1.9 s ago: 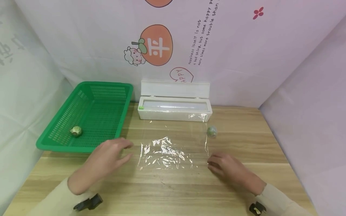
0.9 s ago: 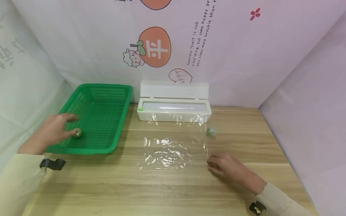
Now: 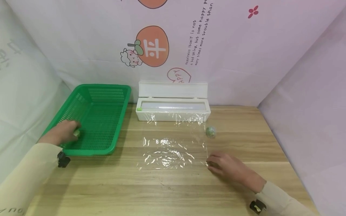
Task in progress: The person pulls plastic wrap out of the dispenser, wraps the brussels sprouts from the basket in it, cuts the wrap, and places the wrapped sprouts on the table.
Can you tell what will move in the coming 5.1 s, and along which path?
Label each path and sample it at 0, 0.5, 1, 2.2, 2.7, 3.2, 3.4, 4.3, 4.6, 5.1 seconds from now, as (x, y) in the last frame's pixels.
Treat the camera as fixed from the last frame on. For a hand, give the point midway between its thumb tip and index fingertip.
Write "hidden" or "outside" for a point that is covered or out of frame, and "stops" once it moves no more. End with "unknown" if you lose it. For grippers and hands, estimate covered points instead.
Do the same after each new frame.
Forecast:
green brussels sprout: (76, 133) (76, 134) (75, 131) (104, 122) (135, 130) (157, 142) (164, 146) (175, 154) stops
left hand: (81, 133) (80, 135) (80, 132) (109, 125) (139, 131) (162, 144) (169, 148) (181, 156) stops

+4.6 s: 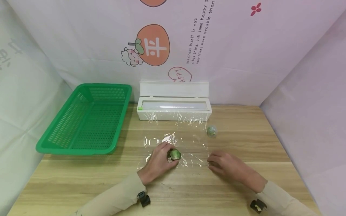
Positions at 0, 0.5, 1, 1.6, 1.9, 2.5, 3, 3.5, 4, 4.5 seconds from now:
left hand: (180, 157) (180, 157) (163, 161) (143, 168) (145, 169) (144, 165) (145, 158) (147, 152) (148, 148) (176, 156)
right hand: (211, 165) (212, 165) (212, 163) (210, 170) (211, 169) (211, 167) (213, 160) (212, 155) (209, 152) (210, 152)

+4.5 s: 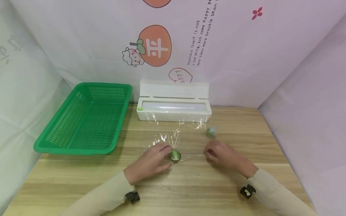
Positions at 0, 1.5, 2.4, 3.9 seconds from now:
green brussels sprout: (175, 155) (175, 152) (175, 147) (175, 141)
clear plastic wrap sheet: (175, 139) (174, 137) (174, 135) (175, 131)
left hand: (175, 157) (179, 151) (178, 148) (179, 141)
right hand: (209, 153) (181, 156) (180, 150) (179, 143)

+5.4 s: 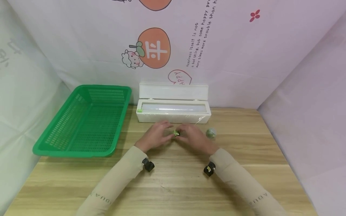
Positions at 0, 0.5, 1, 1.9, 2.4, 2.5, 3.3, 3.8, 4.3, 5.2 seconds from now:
clear plastic wrap sheet: (175, 127) (175, 126) (174, 127) (171, 127) (152, 127) stops
left hand: (178, 132) (179, 131) (179, 128) (172, 123) (153, 112) (149, 110) (146, 108) stops
right hand: (179, 136) (178, 132) (177, 129) (178, 128) (179, 123) (178, 122) (148, 110) (144, 109) (142, 110) (148, 111)

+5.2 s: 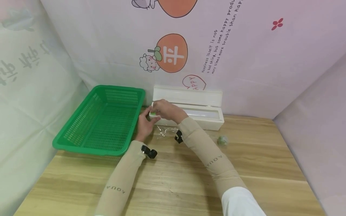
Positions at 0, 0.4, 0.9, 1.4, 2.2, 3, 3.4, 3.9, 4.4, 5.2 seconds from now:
clear plastic wrap sheet: (168, 131) (168, 131) (168, 131) (168, 131) (168, 131) (168, 131) (168, 131) (183, 139) (191, 138) (191, 136)
small green slide cutter: (153, 113) (153, 114) (155, 113) (170, 114) (221, 120) stops
right hand: (161, 114) (160, 115) (160, 115) (174, 116) (224, 120) (220, 118) (201, 136) (190, 137) (191, 136) (189, 132)

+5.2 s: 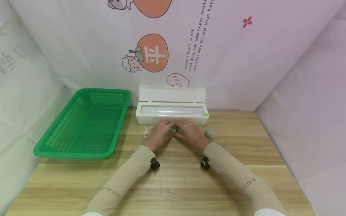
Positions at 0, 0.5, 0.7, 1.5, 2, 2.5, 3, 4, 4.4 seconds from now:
green brussels sprout: (174, 130) (174, 138) (173, 144) (174, 145) (172, 142) (172, 138) (172, 136) stops
clear plastic wrap sheet: (173, 130) (172, 132) (172, 138) (172, 142) (171, 141) (172, 138) (171, 136) stops
left hand: (177, 129) (179, 139) (178, 146) (175, 144) (175, 144) (175, 140) (174, 132) (175, 136) (175, 135)
right hand: (176, 129) (176, 140) (176, 146) (177, 148) (175, 143) (175, 138) (175, 138) stops

